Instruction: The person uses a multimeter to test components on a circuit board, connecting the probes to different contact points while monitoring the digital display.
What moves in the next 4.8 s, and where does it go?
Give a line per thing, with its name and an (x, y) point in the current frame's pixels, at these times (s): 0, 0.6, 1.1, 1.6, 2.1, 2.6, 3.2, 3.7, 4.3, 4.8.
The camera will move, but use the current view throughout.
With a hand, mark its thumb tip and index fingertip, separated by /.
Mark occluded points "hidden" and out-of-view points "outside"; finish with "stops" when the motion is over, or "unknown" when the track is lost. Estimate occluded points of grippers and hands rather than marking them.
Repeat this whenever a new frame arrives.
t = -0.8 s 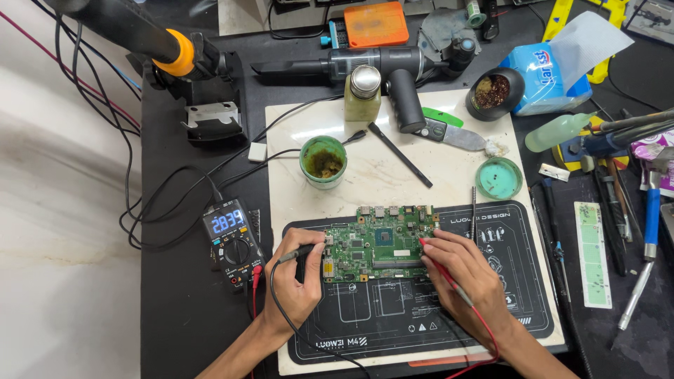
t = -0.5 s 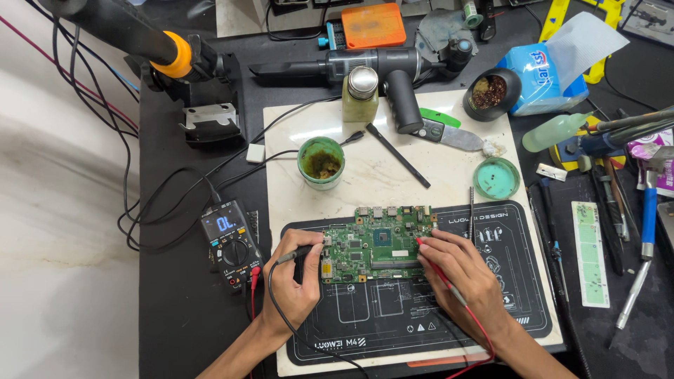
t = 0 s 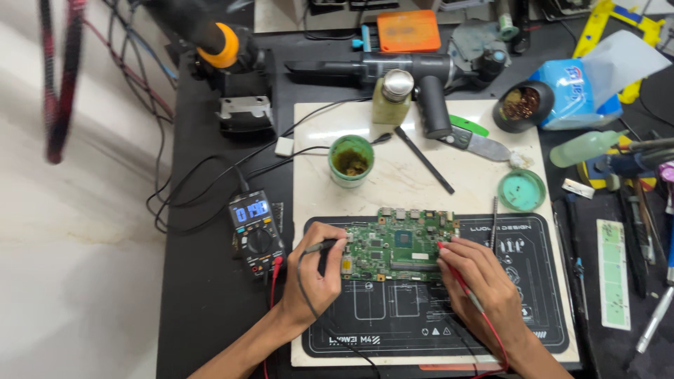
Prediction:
red multimeter probe with lead: (459, 276) (329, 284) (346, 200) (273, 258) (158, 258) (130, 240) hidden hidden hidden hidden
black multimeter probe with lead: (324, 245) (314, 256) (342, 174) (266, 261) (153, 262) (134, 245) hidden hidden hidden hidden
black digital multimeter: (258, 234) (258, 234) (258, 234) (258, 234) (258, 234) (258, 234) (258, 234) (234, 239) stops
left hand: (339, 242)/(341, 239) (341, 279)/(332, 234) (192, 239)/(219, 263) (152, 202)/(160, 201) (125, 258)/(127, 217) (122, 262)/(124, 258) (152, 262)/(151, 260) (211, 242)/(196, 221) (208, 238)/(203, 214) (210, 240)/(210, 218)
right hand: (441, 267)/(443, 253) (331, 284)/(317, 247) (337, 189)/(346, 174) (260, 266)/(248, 222) (154, 271)/(146, 241) (186, 235)/(185, 214) (272, 306)/(225, 274) (244, 293)/(209, 258) (215, 268)/(228, 253) (220, 262)/(233, 248)

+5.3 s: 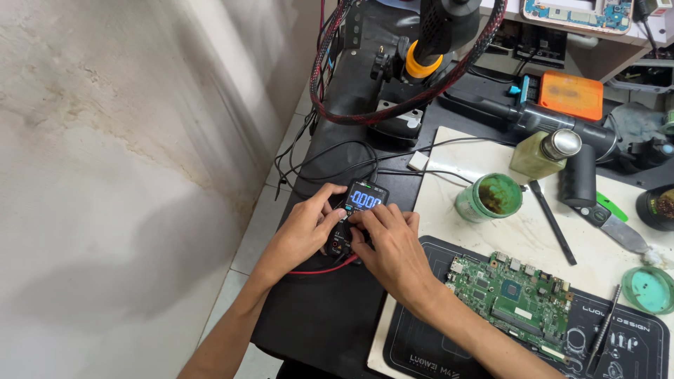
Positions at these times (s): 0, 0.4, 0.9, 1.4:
black digital multimeter: (356, 218) (355, 218) (374, 213) (404, 214)
left hand: (345, 211)/(347, 190) (342, 211)/(345, 191) (357, 210)/(355, 181) (508, 316)/(533, 255)
right hand: (354, 235)/(355, 223) (357, 236)/(352, 222) (471, 308)/(472, 260) (551, 346)/(577, 266)

